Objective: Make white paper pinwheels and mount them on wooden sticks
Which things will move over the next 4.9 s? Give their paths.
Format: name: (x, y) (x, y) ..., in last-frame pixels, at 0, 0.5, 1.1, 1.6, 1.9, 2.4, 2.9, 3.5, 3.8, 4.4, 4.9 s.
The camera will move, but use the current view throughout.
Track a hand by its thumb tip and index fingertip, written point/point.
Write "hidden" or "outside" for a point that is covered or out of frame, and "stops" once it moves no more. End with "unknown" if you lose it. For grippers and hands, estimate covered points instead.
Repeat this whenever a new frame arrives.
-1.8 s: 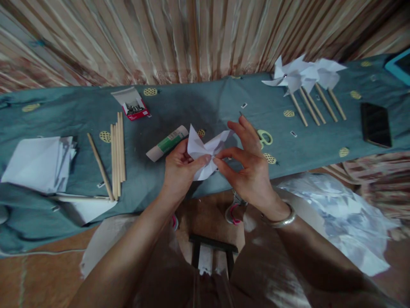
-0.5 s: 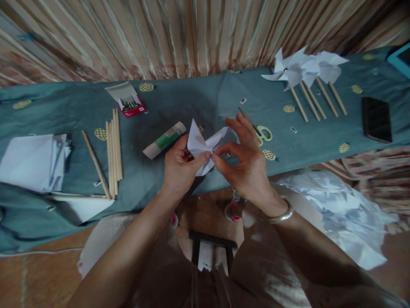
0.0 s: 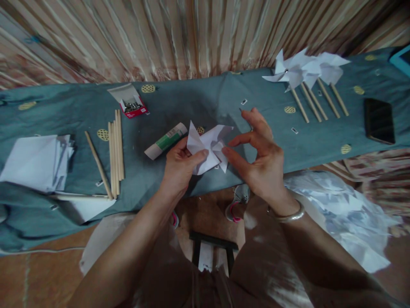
white paper pinwheel: (209, 150) (210, 149) (208, 149) (209, 150) (203, 145) (196, 141) (196, 142) (199, 143) (203, 146) (208, 148) (213, 152)
small metal thumbtack: hidden hidden hidden hidden hidden (229, 154) (222, 163) (230, 157) (230, 161) (235, 152) (217, 156)
left hand: (211, 151)/(204, 139) (212, 152)/(206, 140) (214, 151)/(205, 141) (214, 152)/(205, 140) (205, 147)/(197, 138) (198, 143)/(191, 135) (199, 144)/(191, 136) (202, 146)/(195, 137) (204, 147)/(197, 140) (211, 150)/(204, 147) (219, 155)/(212, 152)
right hand: (225, 150)/(229, 149) (219, 155)/(220, 156) (216, 156)/(218, 159) (215, 157)/(217, 159) (244, 137)/(242, 137) (233, 153)/(229, 153) (227, 160)/(223, 163) (233, 157)/(230, 157) (232, 161)/(228, 164) (237, 154)/(234, 156) (221, 158)/(220, 158)

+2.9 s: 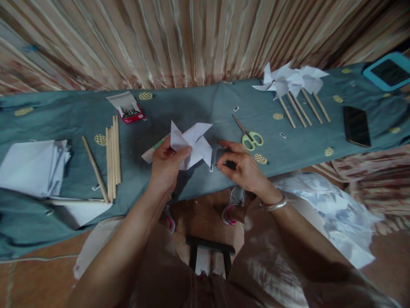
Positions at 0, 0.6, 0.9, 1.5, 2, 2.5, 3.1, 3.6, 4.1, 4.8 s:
white paper pinwheel: (192, 146) (194, 148) (198, 151) (203, 152) (207, 156) (208, 157) (208, 158) (208, 159) (209, 158) (212, 158)
small metal thumbtack: (217, 166) (224, 161) (224, 164) (227, 156) (211, 160) stops
left hand: (194, 148)/(186, 141) (196, 150)/(190, 142) (199, 152)/(193, 145) (205, 154)/(199, 151) (213, 158)/(206, 156) (212, 159)/(206, 157) (214, 159)/(207, 157) stops
right hand: (221, 164)/(218, 167) (226, 160)/(224, 160) (226, 164)/(223, 167) (230, 157)/(227, 160) (214, 161)/(213, 161) (214, 161)/(212, 162) (214, 161)/(214, 162) (212, 161)/(214, 164) (212, 161)/(214, 162) (213, 160)/(216, 154)

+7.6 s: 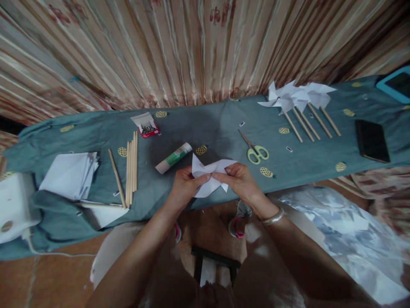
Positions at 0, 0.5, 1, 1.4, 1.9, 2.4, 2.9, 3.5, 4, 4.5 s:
white paper pinwheel: (211, 175) (210, 175) (210, 175) (210, 174) (205, 171) (204, 170) stops
small metal thumbtack: (211, 175) (211, 175) (211, 176) (210, 174) (206, 172) (204, 170) stops
left hand: (214, 177)/(209, 173) (213, 175)/(208, 171) (214, 175)/(208, 168) (212, 174)/(208, 167) (208, 171)/(203, 162) (206, 172)/(200, 160) (208, 174)/(201, 160) (209, 177)/(201, 160) (207, 174)/(201, 159) (201, 172)/(195, 160)
right hand: (210, 175)/(212, 175) (210, 176)/(212, 171) (209, 176)/(211, 170) (209, 175)/(211, 169) (204, 173)/(210, 169) (202, 172)/(209, 168) stops

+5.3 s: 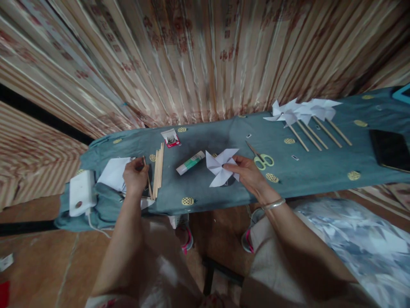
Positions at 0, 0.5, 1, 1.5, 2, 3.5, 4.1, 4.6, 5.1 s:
white paper pinwheel: (222, 166) (220, 166) (222, 172) (227, 183) (224, 182) (224, 173) (222, 173) (213, 178) (208, 181)
wooden stick: (148, 178) (166, 176) (194, 172) (217, 183) (220, 181) (215, 194) (211, 196) (207, 195) (209, 190)
small metal thumbtack: (222, 166) (220, 166) (223, 172) (228, 183) (225, 182) (226, 172) (223, 171) (213, 176) (209, 180)
right hand: (222, 166)/(227, 163) (221, 167)/(225, 164) (224, 172)/(225, 165) (228, 183)/(228, 177) (226, 182)/(226, 176) (225, 172)/(228, 168) (223, 170)/(224, 169) (214, 176)/(216, 174) (209, 181)/(213, 176)

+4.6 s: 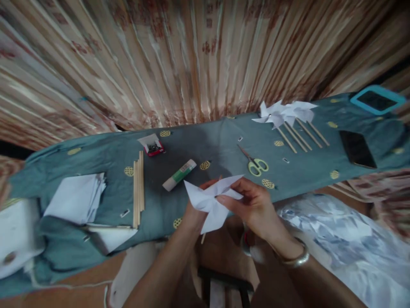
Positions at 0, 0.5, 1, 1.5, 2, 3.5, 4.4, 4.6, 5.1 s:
white paper pinwheel: (214, 198) (209, 204) (211, 203) (210, 202) (211, 202) (231, 209) stops
wooden stick: (208, 219) (208, 212) (209, 206) (210, 205) (209, 204) (234, 200) stops
small metal thumbtack: (215, 198) (210, 203) (209, 203) (208, 202) (210, 201) hidden hidden hidden hidden
right hand: (217, 199)/(218, 194) (210, 205)/(214, 196) (209, 203)/(214, 197) (210, 203)/(214, 197) (214, 202)/(214, 196) (253, 213)/(242, 205) (253, 213)/(243, 204) (251, 213)/(244, 206) (250, 209)/(247, 202)

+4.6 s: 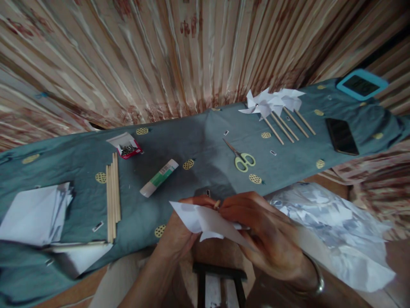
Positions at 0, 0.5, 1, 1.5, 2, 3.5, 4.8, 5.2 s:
white paper pinwheel: (210, 221) (212, 222) (216, 199) (217, 202) (212, 209) (209, 278) (218, 286) (218, 284)
wooden stick: (215, 209) (215, 209) (207, 230) (199, 250) (200, 265) (209, 274) (220, 257) (221, 257)
small metal thumbtack: hidden hidden (217, 198) (218, 202) (213, 208) hidden hidden hidden
left hand: (221, 214)/(213, 210) (223, 216)/(214, 210) (224, 205)/(216, 201) (224, 214)/(219, 205) (220, 227)/(211, 220) (221, 259)/(215, 253) (225, 266)/(219, 262) (220, 262)/(218, 261)
right hand: (230, 226)/(220, 219) (229, 219)/(224, 214) (220, 200)/(218, 191) (219, 207)/(216, 194) (214, 217)/(213, 197) (234, 279)/(223, 284) (241, 283)/(229, 289) (243, 280)/(232, 280)

